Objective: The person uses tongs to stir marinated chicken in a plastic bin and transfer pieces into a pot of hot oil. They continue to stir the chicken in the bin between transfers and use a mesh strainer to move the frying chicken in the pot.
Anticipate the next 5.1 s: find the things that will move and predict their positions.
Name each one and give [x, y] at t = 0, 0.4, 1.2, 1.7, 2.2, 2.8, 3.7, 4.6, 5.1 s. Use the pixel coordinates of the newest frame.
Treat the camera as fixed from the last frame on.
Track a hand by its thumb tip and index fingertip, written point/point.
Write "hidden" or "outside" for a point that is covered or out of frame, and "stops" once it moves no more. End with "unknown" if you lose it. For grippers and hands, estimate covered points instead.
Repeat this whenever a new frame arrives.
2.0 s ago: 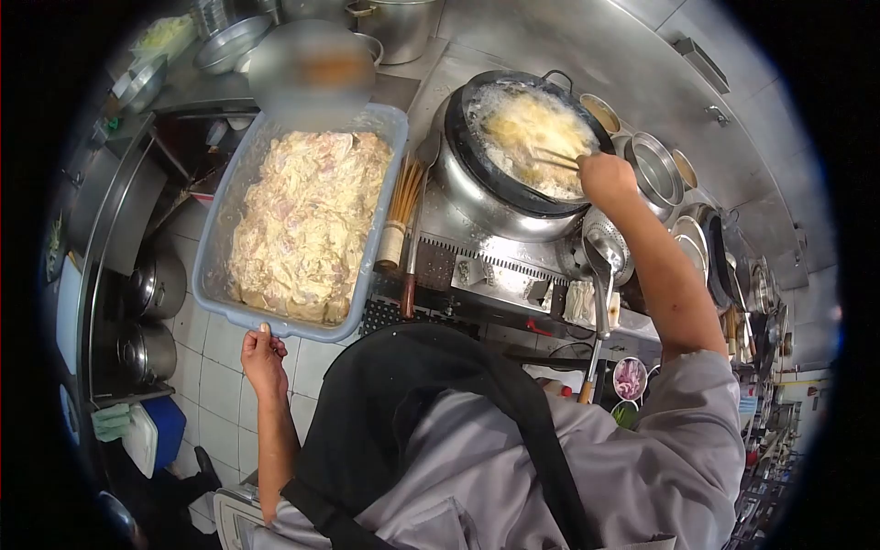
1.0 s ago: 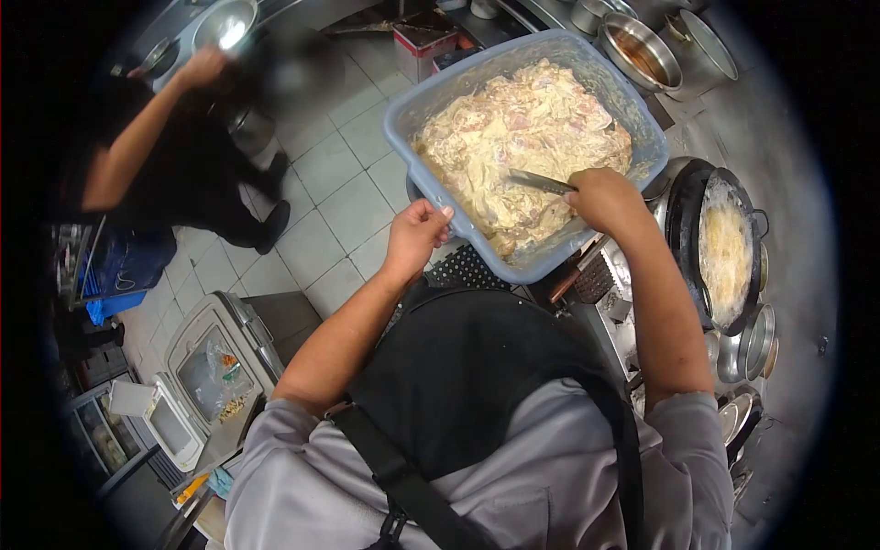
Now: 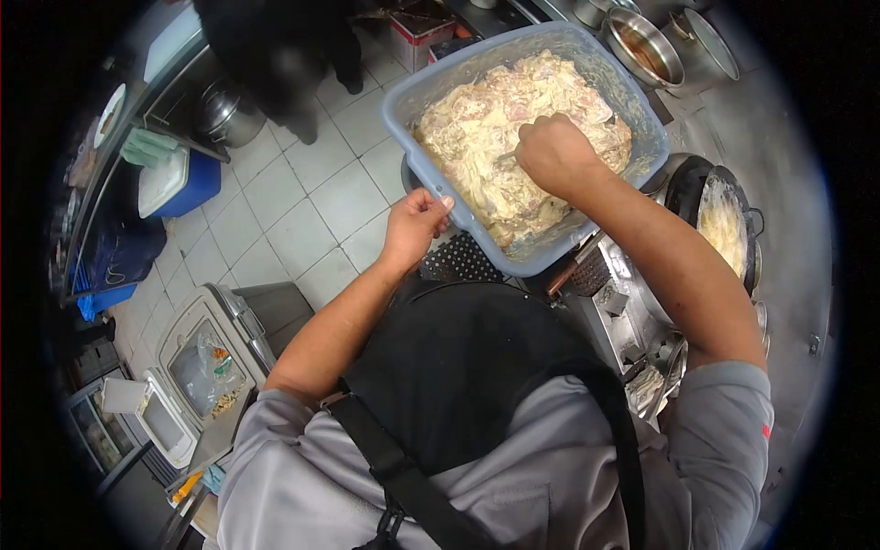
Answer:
metal tongs: [531, 154] [507, 159] [791, 272] [751, 234] [710, 162] [555, 99] [795, 223] [806, 194] [647, 119]
blue plastic bin of marinated chicken: [525, 147] [529, 147] [561, 146] [561, 148] [551, 148] [524, 137] [556, 142] [561, 147] [543, 141]
battered chicken piece: hidden hidden [782, 235] [731, 200] hidden hidden hidden hidden hidden
right hand: [539, 156]/[543, 158] [543, 161]/[543, 160] [792, 302]/[796, 293] [748, 247]/[750, 249] [729, 186]/[729, 167] [586, 107]/[584, 107] [800, 257]/[803, 245] [805, 227]/[810, 219] [670, 137]/[667, 134]

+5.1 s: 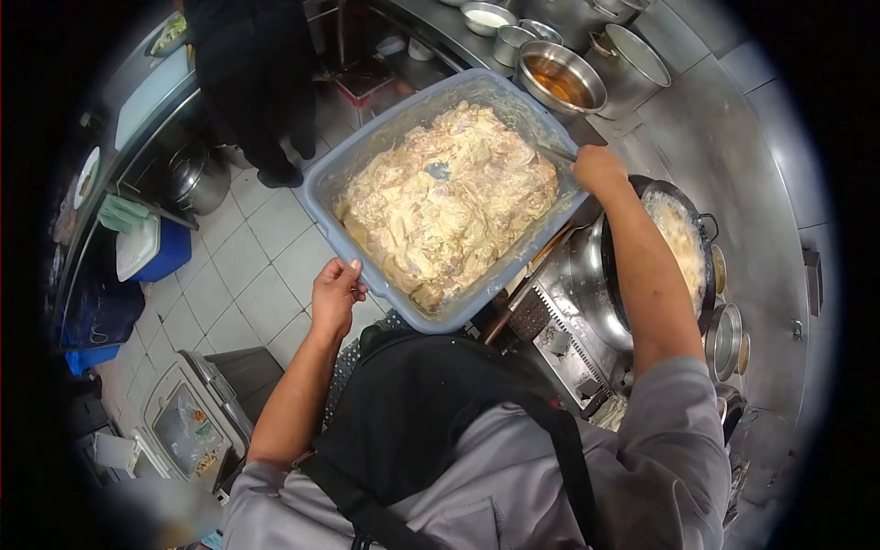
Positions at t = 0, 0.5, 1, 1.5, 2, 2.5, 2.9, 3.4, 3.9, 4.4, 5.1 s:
metal tongs: [560, 154] [550, 162] [696, 202] [739, 316] [741, 312] [549, 177] [537, 172] [579, 172] [737, 327] [742, 307] [525, 174]
blue plastic bin of marinated chicken: [447, 201] [441, 197] [458, 198] [469, 196] [471, 201] [453, 203] [436, 202] [451, 200] [469, 199] [469, 203] [441, 201]
battered chicken piece: hidden [532, 169] [652, 156] [730, 291] hidden hidden hidden hidden hidden hidden hidden
battered chicken piece: hidden hidden hidden hidden hidden hidden hidden [538, 167] [713, 299] hidden hidden
right hand: [585, 167]/[584, 164] [565, 177]/[566, 170] [714, 242]/[714, 231] [743, 340]/[743, 337] [739, 337]/[741, 335] [581, 192]/[579, 190] [565, 175]/[567, 172] [601, 190]/[603, 185] [747, 353]/[748, 342] [750, 329]/[751, 317] [556, 186]/[560, 187]

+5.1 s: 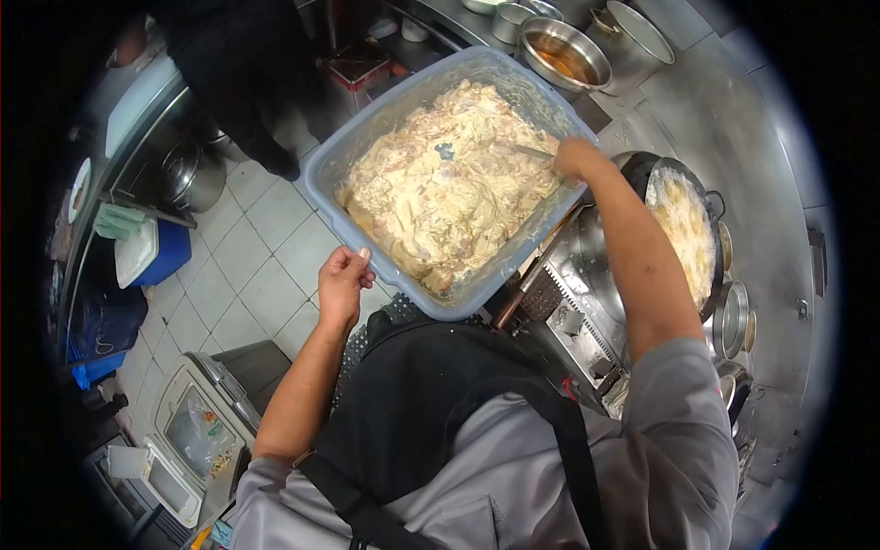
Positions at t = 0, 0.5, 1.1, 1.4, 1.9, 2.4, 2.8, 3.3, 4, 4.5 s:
metal tongs: [533, 153] [554, 149] [695, 139] [790, 209] [770, 254] [588, 161] [521, 152] [525, 138] [479, 139] [472, 151]
blue plastic bin of marinated chicken: [450, 183] [450, 180] [462, 180] [472, 180] [471, 181] [453, 185] [447, 183] stops
battered chicken piece: hidden [515, 145] [631, 104] [744, 158] [731, 207] [540, 153] hidden hidden hidden hidden
right hand: [566, 164]/[569, 165] [575, 166]/[576, 158] [728, 182]/[725, 170] [806, 257]/[807, 242] [785, 302]/[787, 287] [608, 189]/[610, 176] [544, 160]/[553, 162] [552, 158]/[550, 149] [505, 153]/[505, 144] [499, 162]/[505, 155]

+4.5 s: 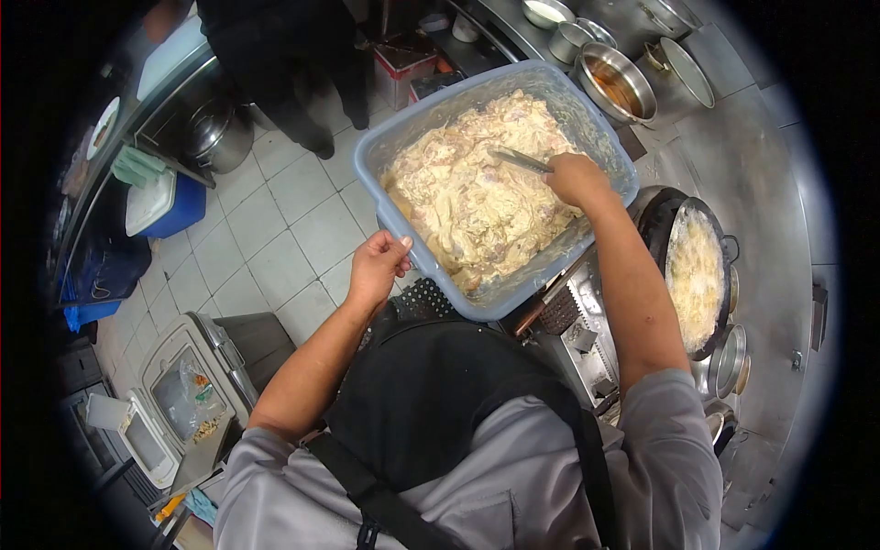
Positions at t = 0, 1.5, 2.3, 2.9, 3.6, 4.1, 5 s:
metal tongs: [524, 161] [715, 365] [564, 186] [625, 170] [706, 315] [684, 235] [598, 159]
blue plastic bin of marinated chicken: [495, 188] [525, 189] [501, 189] [506, 187] [520, 191] [506, 191] [503, 190]
battered chicken piece: hidden hidden hidden [573, 138] [692, 290] hidden hidden
right hand: [549, 177]/[554, 171] [718, 394]/[721, 386] [594, 198]/[594, 194] [649, 202]/[646, 186] [711, 339]/[712, 336] [696, 276]/[698, 263] [618, 177]/[616, 171]

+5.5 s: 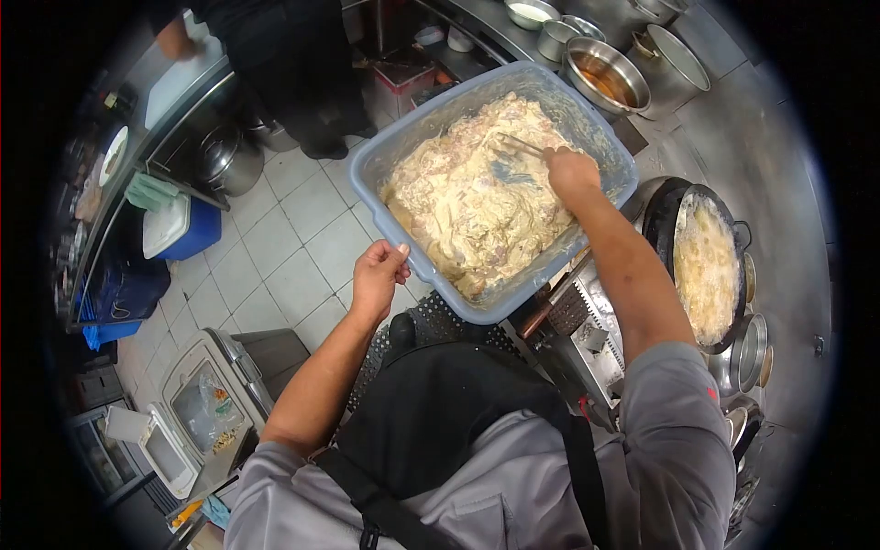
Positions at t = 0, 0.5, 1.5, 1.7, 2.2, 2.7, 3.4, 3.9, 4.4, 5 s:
metal tongs: [525, 148] [605, 128] [540, 171] [617, 171] [763, 266] [723, 219] [574, 164] [548, 160] [564, 193] [633, 164]
blue plastic bin of marinated chicken: [491, 191] [497, 189] [496, 189] [502, 187] [514, 189] [516, 191] [499, 191] [493, 189] [492, 188] [505, 187]
battered chicken piece: hidden hidden [490, 160] [553, 131] [740, 229] [695, 211] hidden hidden hidden hidden
right hand: [556, 165]/[553, 161] [627, 159]/[626, 149] [568, 193]/[566, 185] [643, 207]/[641, 195] [772, 301]/[775, 291] [723, 260]/[722, 242] [600, 183]/[598, 180] [577, 173]/[577, 174] [600, 208]/[600, 202] [658, 202]/[658, 191]

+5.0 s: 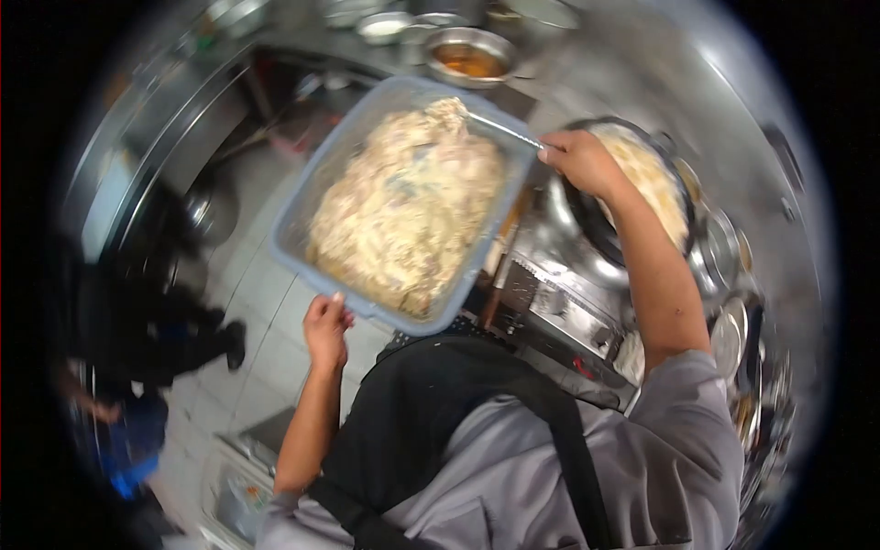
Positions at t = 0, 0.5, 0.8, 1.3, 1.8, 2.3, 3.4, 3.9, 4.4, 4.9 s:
metal tongs: [507, 131] [663, 221] [658, 189] [486, 194] [440, 214] [456, 185] [441, 184] [402, 285] [390, 243] [385, 241]
blue plastic bin of marinated chicken: [404, 203] [414, 201] [416, 201] [397, 212] [393, 215] [389, 219] hidden [386, 221] stops
battered chicken piece: [448, 117] [634, 195] hidden hidden hidden hidden hidden hidden hidden hidden
right hand: [545, 154]/[543, 145] [682, 248]/[682, 240] [664, 219]/[665, 216] [520, 206]/[519, 191] [478, 198]/[481, 199] [496, 186]/[496, 185] [481, 183]/[486, 180] [439, 278]/[442, 276] [425, 241]/[435, 237] [416, 242]/[426, 242]

